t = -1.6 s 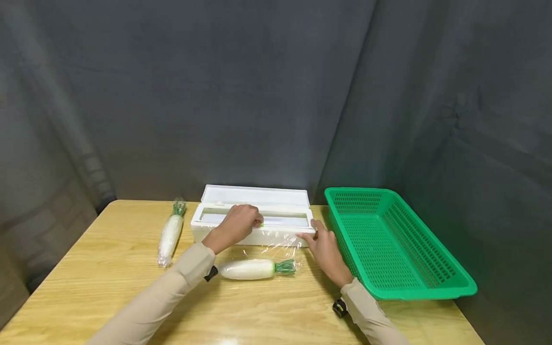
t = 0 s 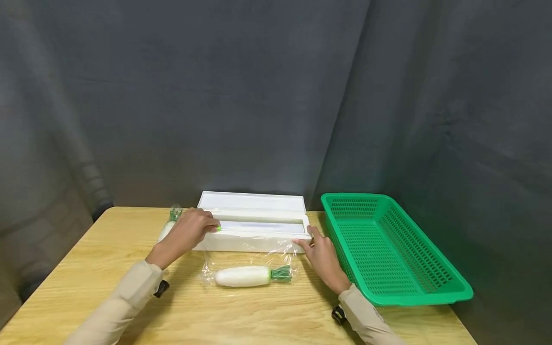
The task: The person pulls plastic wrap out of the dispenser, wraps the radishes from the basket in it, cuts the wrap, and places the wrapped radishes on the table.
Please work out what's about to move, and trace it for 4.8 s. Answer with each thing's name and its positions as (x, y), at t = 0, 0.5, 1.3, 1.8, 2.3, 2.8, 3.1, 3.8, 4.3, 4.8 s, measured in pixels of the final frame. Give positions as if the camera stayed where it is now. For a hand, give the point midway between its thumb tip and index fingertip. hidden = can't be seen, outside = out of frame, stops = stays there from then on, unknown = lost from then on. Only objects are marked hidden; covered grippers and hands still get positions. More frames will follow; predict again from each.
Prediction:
small green slide cutter: (217, 228) (195, 227) hidden hidden (194, 225) stops
left hand: (218, 231) (196, 227) (190, 227) (197, 228) (243, 280) (243, 273) (244, 276) (245, 289) (248, 278) (248, 272)
right hand: (304, 238) (304, 238) (304, 237) (304, 239) (278, 261) (264, 275) (267, 282) (265, 287) (260, 284) (268, 274)

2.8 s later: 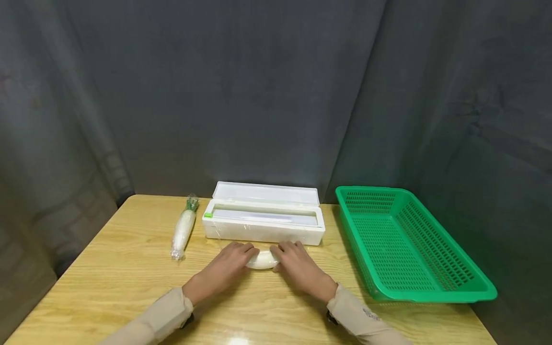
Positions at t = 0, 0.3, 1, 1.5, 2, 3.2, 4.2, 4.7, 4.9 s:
white radish in plastic wrap: (262, 260) (264, 265) (264, 273) (264, 268) (266, 261) (268, 259) (269, 251) stops
left hand: (254, 263) (255, 266) (256, 278) (259, 268) (259, 262) (265, 258) (255, 251) stops
right hand: (275, 266) (278, 273) (276, 278) (270, 274) (279, 265) (292, 266) (307, 258) (306, 266) (302, 264)

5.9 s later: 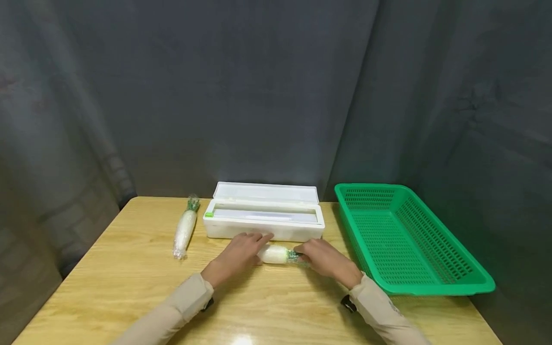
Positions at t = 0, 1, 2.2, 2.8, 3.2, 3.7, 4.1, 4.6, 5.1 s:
white radish in plastic wrap: (272, 254) (267, 255) (203, 213) (175, 211) (162, 213) (160, 219) (167, 221) (168, 225) hidden
left hand: (268, 252) (262, 263) (203, 219) (176, 214) (163, 217) (160, 221) (166, 222) (166, 230) unknown
right hand: (304, 264) (298, 247) (313, 233) (318, 234) (319, 233) (322, 234) stops

